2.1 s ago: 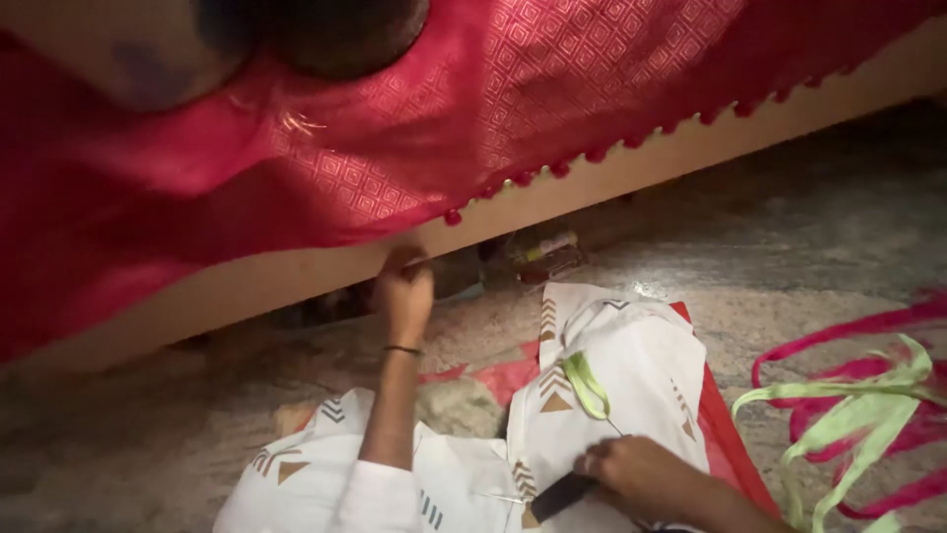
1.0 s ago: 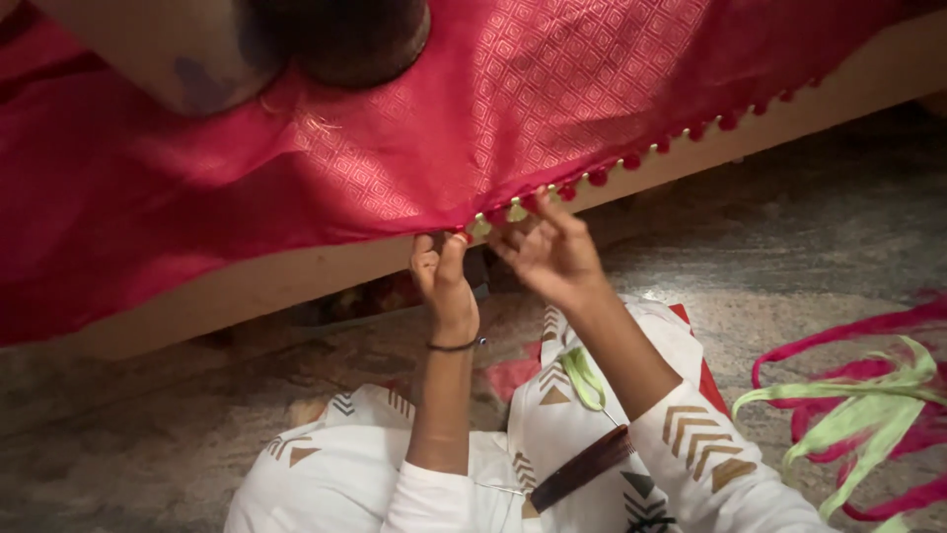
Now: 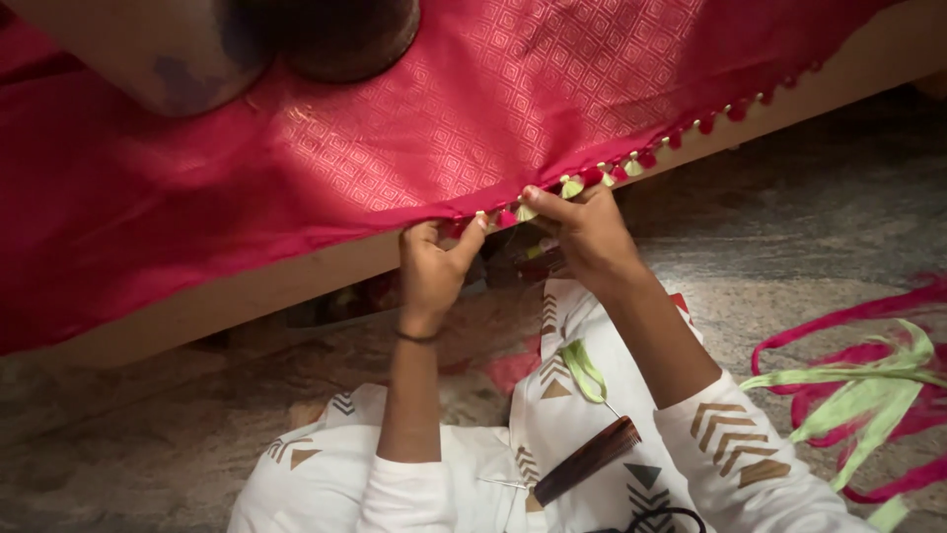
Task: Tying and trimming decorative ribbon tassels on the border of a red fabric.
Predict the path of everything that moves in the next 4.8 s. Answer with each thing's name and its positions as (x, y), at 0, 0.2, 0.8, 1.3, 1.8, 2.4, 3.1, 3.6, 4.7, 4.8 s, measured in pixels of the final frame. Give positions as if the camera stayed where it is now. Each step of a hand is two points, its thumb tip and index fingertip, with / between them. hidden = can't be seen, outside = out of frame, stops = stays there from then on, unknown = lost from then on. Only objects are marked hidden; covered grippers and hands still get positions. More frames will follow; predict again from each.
light green thread bundle with needle: (584, 372) (584, 372) (584, 372) (584, 372) (591, 360) (457, 290) (459, 265) (436, 274) (430, 270) (414, 265)
left hand: (482, 215)/(485, 206) (468, 214)/(485, 204) (492, 216)/(543, 200) (496, 368)/(502, 341) (451, 299)/(452, 280) (417, 230)/(418, 252) (419, 229)/(428, 243) (414, 229)/(430, 233) (415, 226)/(423, 218) (411, 225)/(420, 219)
right hand: (530, 191)/(530, 181) (528, 207)/(531, 192) (681, 364)/(680, 363) (755, 425)/(754, 416) (625, 401)/(627, 401) (456, 255)/(453, 248) (452, 247)/(448, 241) (435, 229)/(439, 201) (413, 202)/(405, 195) (402, 196)/(396, 189)

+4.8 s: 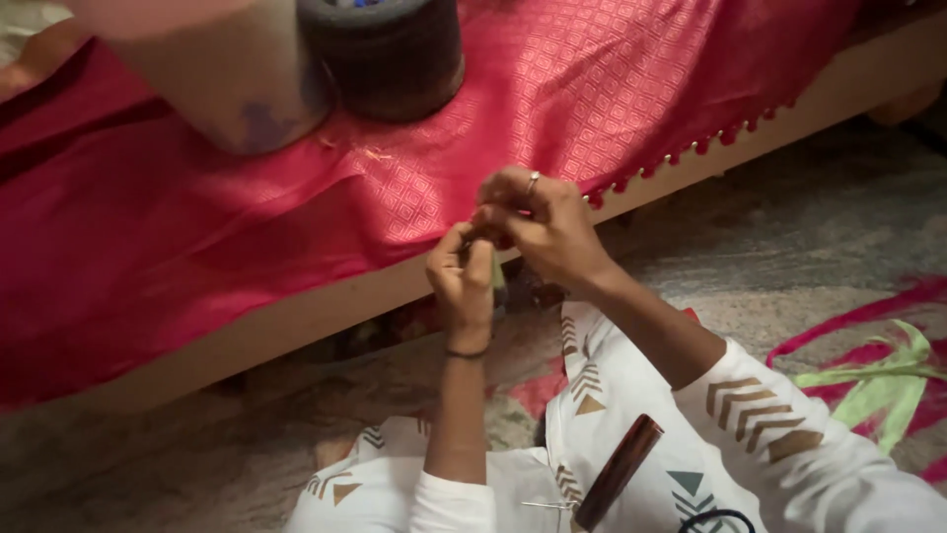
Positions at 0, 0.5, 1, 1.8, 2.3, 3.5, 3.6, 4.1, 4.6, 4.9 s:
brown comb: (617, 472) (617, 472) (617, 472) (617, 472) (617, 472) (581, 282) (583, 280) (609, 266) (575, 462) (575, 462)
light green thread bundle with needle: (497, 274) (495, 230) (497, 217) (482, 257) (490, 260) (495, 264) (493, 263) (493, 260) (489, 275) (487, 266)
left hand: (483, 239)/(491, 233) (476, 247)/(498, 226) (483, 248)/(471, 216) (477, 254)/(467, 265) (484, 239)/(493, 240) (478, 234)/(490, 238) (481, 235)/(493, 240) (485, 235)/(493, 238) (488, 267)/(501, 260) (487, 270)/(492, 261)
right hand: (488, 211)/(482, 204) (505, 129)/(499, 131) (519, 130)/(513, 127) (478, 233)/(479, 234) (522, 292)/(512, 276) (566, 270)/(539, 253) (580, 293)/(551, 287) (561, 253)/(534, 246) (576, 395)/(571, 386) (498, 256)/(488, 253)

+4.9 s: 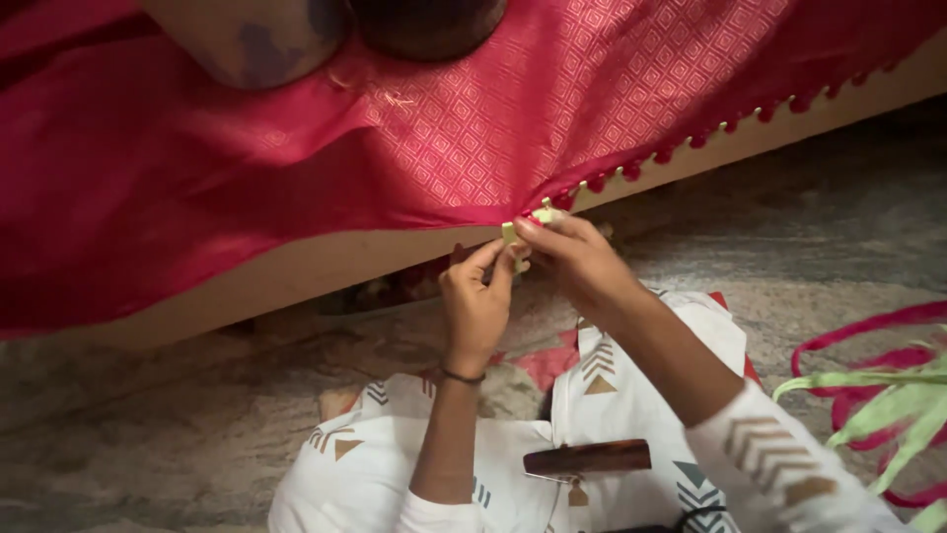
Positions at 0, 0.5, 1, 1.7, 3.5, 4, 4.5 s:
short gold tying thread: hidden hidden (405, 99) (435, 72) hidden hidden hidden
left hand: (510, 248)/(516, 239) (507, 231)/(521, 239) (514, 236)/(525, 236) (517, 234)/(526, 236) (503, 224)/(504, 214) stops
right hand: (524, 233)/(512, 229) (517, 253)/(503, 250) (453, 118)/(451, 94) (465, 67)/(460, 64) unknown

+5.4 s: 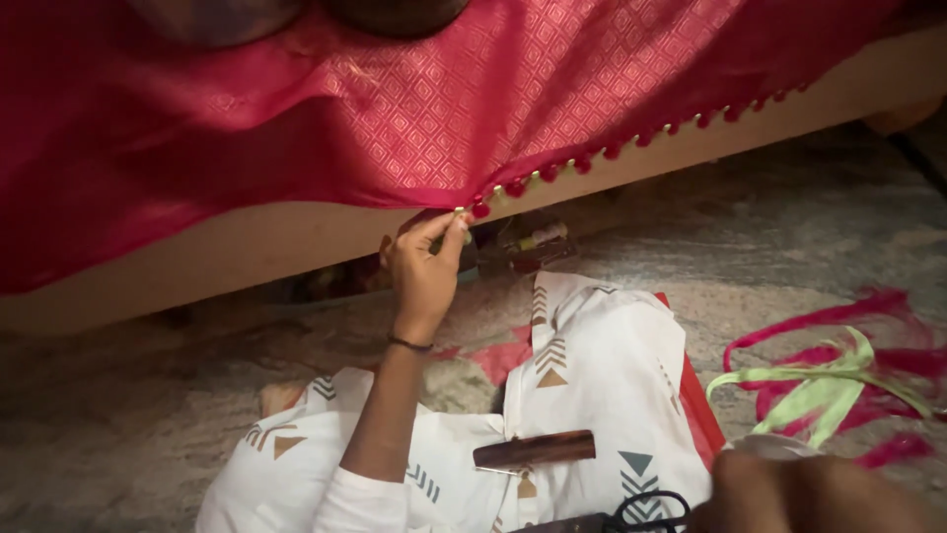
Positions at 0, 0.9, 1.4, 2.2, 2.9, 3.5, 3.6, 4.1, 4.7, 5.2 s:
light green thread bundle with needle: (465, 231) (465, 229) (450, 264) (451, 232) (476, 251) (454, 257) (455, 257) (456, 240) (474, 237) (485, 227)
short gold tying thread: hidden hidden hidden (468, 227) (469, 227) (467, 227) (467, 227) (465, 226) (470, 218) (484, 212)
left hand: (460, 218)/(462, 212) (463, 223)/(468, 226) (459, 237)/(451, 229) (457, 232)/(464, 229) (469, 230)/(482, 233) (467, 227)/(458, 219) (467, 227)/(460, 221) (460, 229)/(461, 228) (469, 220)/(474, 228) (485, 232)/(467, 227)
right hand: outside (492, 171)/(487, 164) (421, 217)/(399, 199) (505, 244)/(487, 226) (480, 239)/(472, 222) (437, 210)/(441, 198) (433, 213)/(444, 200) (482, 241)/(472, 223) (486, 203)/(486, 204) (493, 205)/(490, 205)

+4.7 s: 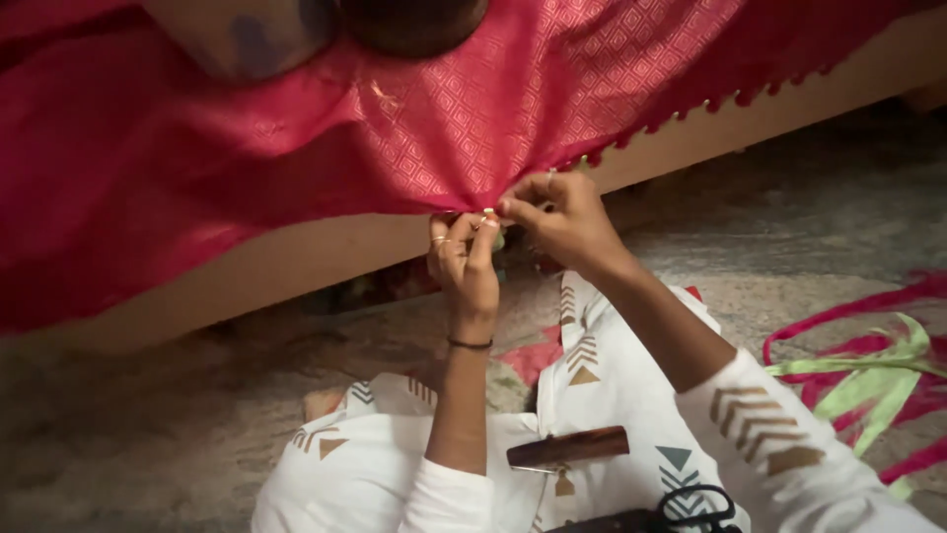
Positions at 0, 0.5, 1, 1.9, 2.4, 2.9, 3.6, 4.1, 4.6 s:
light green thread bundle with needle: (496, 237) (506, 226) (515, 231) (527, 211) stops
short gold tying thread: (491, 219) (504, 212) (512, 214) (514, 214) (523, 209) (518, 208) (511, 205) (519, 214) (520, 212)
left hand: (490, 221)/(495, 228) (507, 231)/(489, 228) (501, 210)/(499, 204) (496, 208)/(495, 209) (513, 214)/(511, 203) (512, 214)/(503, 206) (483, 207)/(480, 213) (465, 225)/(449, 224) (488, 228)/(479, 196)
right hand: (506, 203)/(506, 204) (513, 205)/(510, 206) (522, 224)/(523, 222) (542, 219)/(543, 220) (538, 204)/(536, 200) (523, 206)/(519, 192) (546, 195)/(542, 197) (549, 211)/(545, 212) (544, 216)/(538, 215)

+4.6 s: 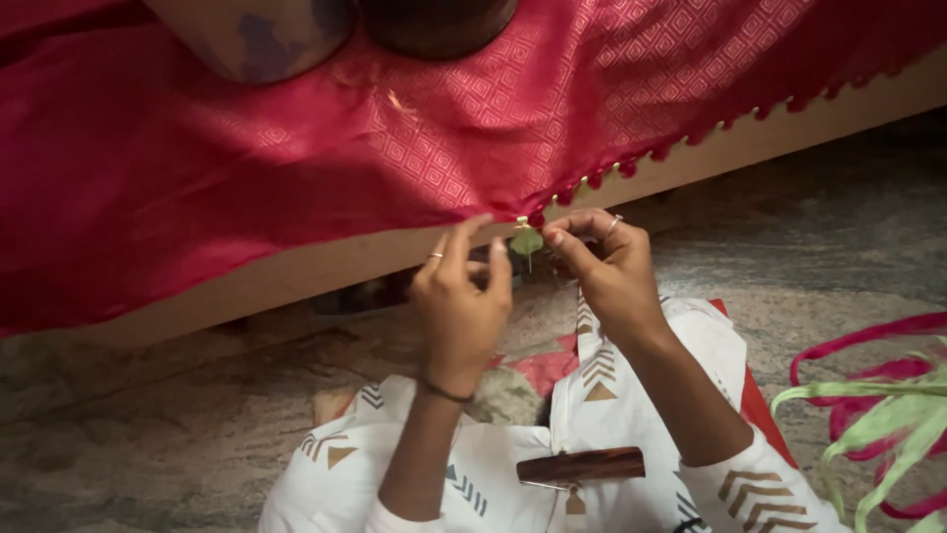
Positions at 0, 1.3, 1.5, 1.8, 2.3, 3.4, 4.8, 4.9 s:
black-handled scissors: outside outside outside outside outside (700, 388) (736, 309) (748, 282)
short gold tying thread: (528, 228) (521, 221) (520, 214) (528, 214) (511, 220) (499, 222) hidden hidden
left hand: (493, 247)/(485, 214) (498, 215)/(514, 226) (514, 208)/(522, 232) (525, 211)/(516, 223) (509, 236)/(491, 221) (485, 237)/(492, 233) (498, 205)/(505, 213) (499, 209)/(509, 216)
right hand: (553, 235)/(547, 233) (552, 214)/(549, 204) (538, 205)/(535, 205) (538, 203)/(537, 206) (673, 522)/(683, 509) (680, 422)/(688, 423) (714, 329)/(742, 351) (727, 316)/(746, 318)

